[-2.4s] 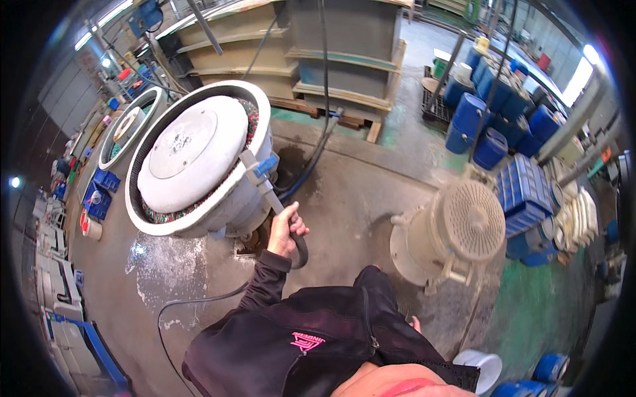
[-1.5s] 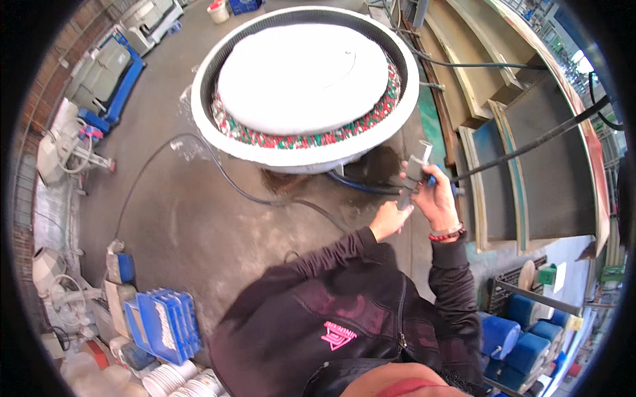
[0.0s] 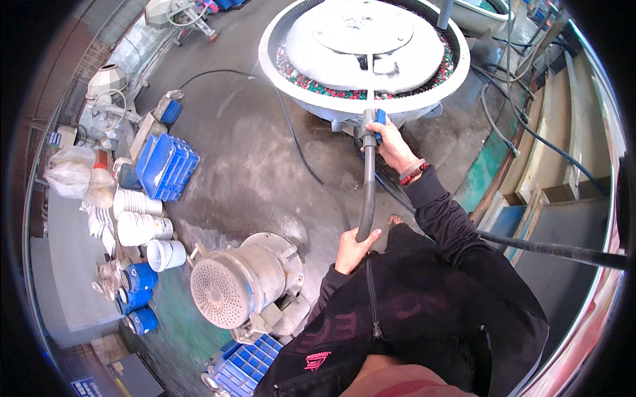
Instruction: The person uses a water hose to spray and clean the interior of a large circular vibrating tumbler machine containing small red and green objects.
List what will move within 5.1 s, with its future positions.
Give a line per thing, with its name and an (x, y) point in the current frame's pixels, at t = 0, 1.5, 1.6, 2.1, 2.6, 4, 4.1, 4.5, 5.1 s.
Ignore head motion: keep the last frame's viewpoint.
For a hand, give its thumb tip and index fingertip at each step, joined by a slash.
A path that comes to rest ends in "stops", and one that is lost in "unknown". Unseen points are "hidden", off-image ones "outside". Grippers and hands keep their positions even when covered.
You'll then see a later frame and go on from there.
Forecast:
grey water hose with blue valve nozzle: (370, 169) (393, 139) (402, 138) (353, 129) (325, 118) (392, 140) (393, 138) (348, 123) (294, 111)
left hand: (378, 232)/(370, 242) (410, 188)/(401, 199) (414, 183)/(405, 195) (376, 171)/(372, 180) (328, 167)/(325, 173) (374, 178)/(366, 179) (375, 182)/(367, 183) (355, 149)/(344, 166) (304, 147)/(302, 158)
right hand: (370, 127)/(369, 119) (387, 105)/(385, 98) (397, 104)/(394, 100) (340, 92)/(339, 85) (329, 81)/(332, 76) (415, 108)/(415, 105) (416, 103)/(420, 98) (346, 89)/(347, 91) (292, 72)/(295, 67)

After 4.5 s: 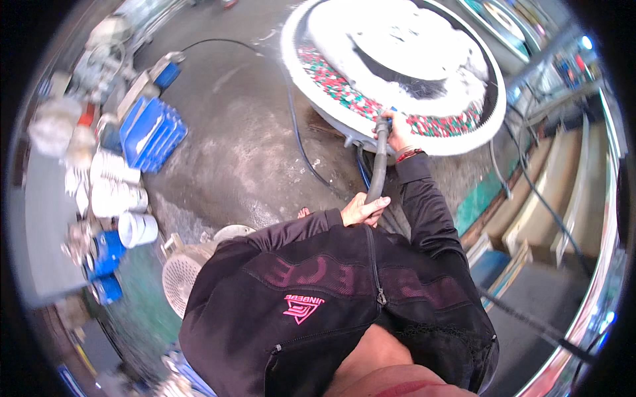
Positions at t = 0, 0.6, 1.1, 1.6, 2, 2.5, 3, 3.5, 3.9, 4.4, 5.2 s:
grey water hose with blue valve nozzle: (381, 159) (323, 129) (300, 129) (289, 130) (341, 137) (380, 144) (421, 160) (415, 112) (425, 146) (430, 144) (379, 118)
left hand: (388, 198)/(370, 212) (329, 181)/(323, 190) (298, 183)/(288, 192) (292, 183)/(283, 192) (321, 184)/(312, 193) (362, 192)/(352, 199) (404, 212)/(389, 214) (411, 174)/(396, 183) (411, 198)/(395, 202) (414, 204)/(397, 208) (380, 183)/(366, 191)
right hand: (384, 113)/(383, 114) (329, 78)/(332, 71) (310, 73)/(321, 65) (292, 80)/(307, 65) (362, 92)/(377, 83) (406, 107)/(412, 100) (440, 121)/(448, 112) (427, 67)/(429, 61) (447, 106)/(451, 101) (452, 100)/(457, 90) (383, 67)/(390, 55)

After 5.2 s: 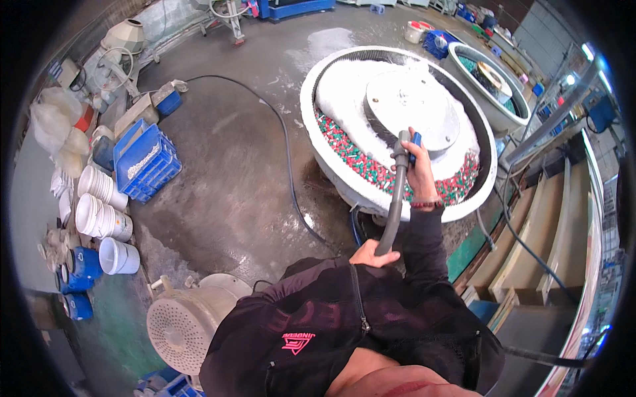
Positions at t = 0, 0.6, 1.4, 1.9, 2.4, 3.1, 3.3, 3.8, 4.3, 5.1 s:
grey water hose with blue valve nozzle: (397, 194) (350, 195) (301, 202) (372, 235) (358, 206) (290, 148) (276, 146) (302, 174) (334, 191) (333, 195)
left hand: (397, 254)/(383, 260) (361, 240)/(352, 248) (307, 256)/(298, 261) (347, 276)/(339, 274) (344, 238)/(344, 255) (258, 170)/(265, 193) (247, 168)/(250, 192) (258, 194)/(252, 202) (294, 223)/(287, 227) (310, 220)/(298, 228)
right hand: (404, 143)/(408, 130) (354, 153)/(353, 155) (307, 153)/(314, 143) (397, 204)/(398, 202) (370, 168)/(369, 169) (312, 114)/(316, 117) (299, 112)/(306, 115) (340, 156)/(343, 159) (373, 171)/(373, 172) (364, 167)/(364, 168)

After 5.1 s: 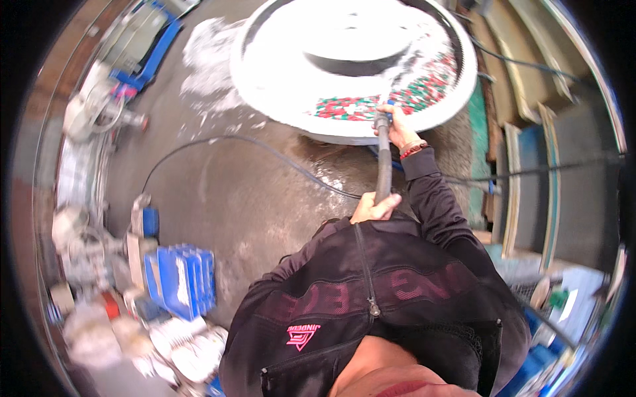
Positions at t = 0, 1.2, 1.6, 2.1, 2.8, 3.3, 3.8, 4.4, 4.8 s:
grey water hose with blue valve nozzle: (384, 154) (270, 163) (267, 165) (275, 165) (306, 116) (316, 115) (382, 124) (425, 158) (437, 182)
left hand: (395, 195)/(389, 211) (289, 214)/(289, 224) (294, 219)/(290, 227) (313, 217)/(303, 229) (336, 174)/(329, 186) (326, 163)/(335, 189) (398, 171)/(389, 193) (440, 208)/(432, 215) (439, 233)/(429, 245)
right hand: (379, 107)/(377, 107) (256, 116)/(264, 102) (250, 122)/(258, 110) (255, 125)/(259, 105) (293, 70)/(295, 57) (301, 60)/(305, 44) (378, 78)/(377, 71) (420, 113)/(414, 111) (445, 138)/(441, 130)

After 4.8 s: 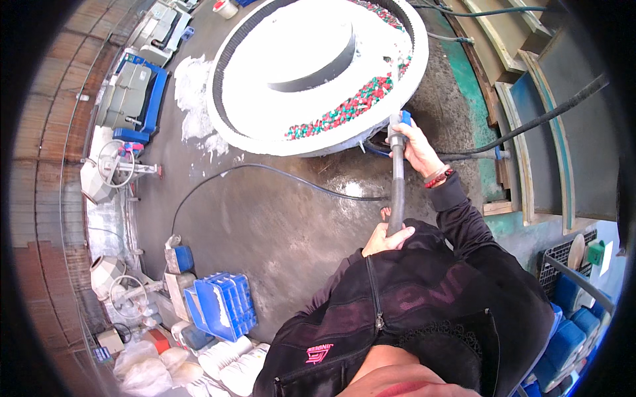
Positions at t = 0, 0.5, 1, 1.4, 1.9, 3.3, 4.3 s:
grey water hose with blue valve nozzle: (397, 174) (411, 202) (459, 156) (486, 143) (484, 125) (396, 151) (313, 213)
left hand: (410, 226)/(402, 239) (427, 257)/(418, 266) (476, 214)/(468, 223) (506, 197)/(497, 204) (508, 178)/(499, 187) (448, 178)/(445, 192) (363, 239)/(362, 245)
right hand: (397, 126)/(395, 117) (409, 154)/(407, 136) (457, 108)/(447, 91) (480, 94)/(463, 74) (472, 78)/(453, 56) (356, 123)/(352, 120) (278, 181)/(278, 171)

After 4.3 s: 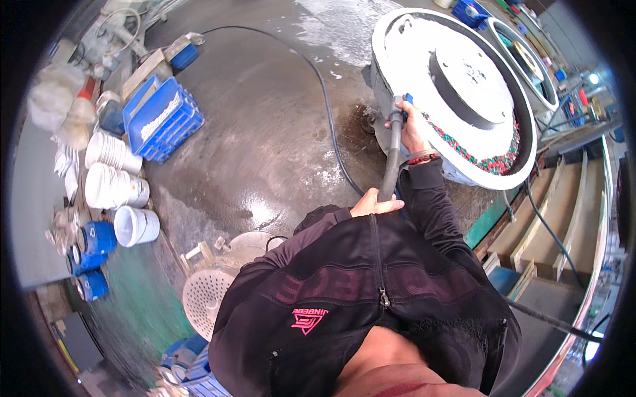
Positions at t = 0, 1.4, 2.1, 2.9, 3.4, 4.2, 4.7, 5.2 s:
grey water hose with blue valve nozzle: (394, 149) (481, 223) (483, 224) (496, 231) (495, 241) (503, 245) (503, 235) (525, 212)
left hand: (404, 206)/(391, 208) (464, 268)/(457, 266) (484, 265)/(473, 271) (476, 274)/(470, 268) (464, 283)/(458, 277) (498, 264)/(493, 264) (501, 256)/(496, 255) (527, 229)/(520, 234)
right hand: (402, 104)/(404, 101) (500, 191)/(500, 177) (491, 185)/(484, 173) (516, 209)/(514, 196) (522, 224)/(522, 214) (486, 291)/(482, 286) (488, 287)/(487, 282) (505, 257)/(504, 253)

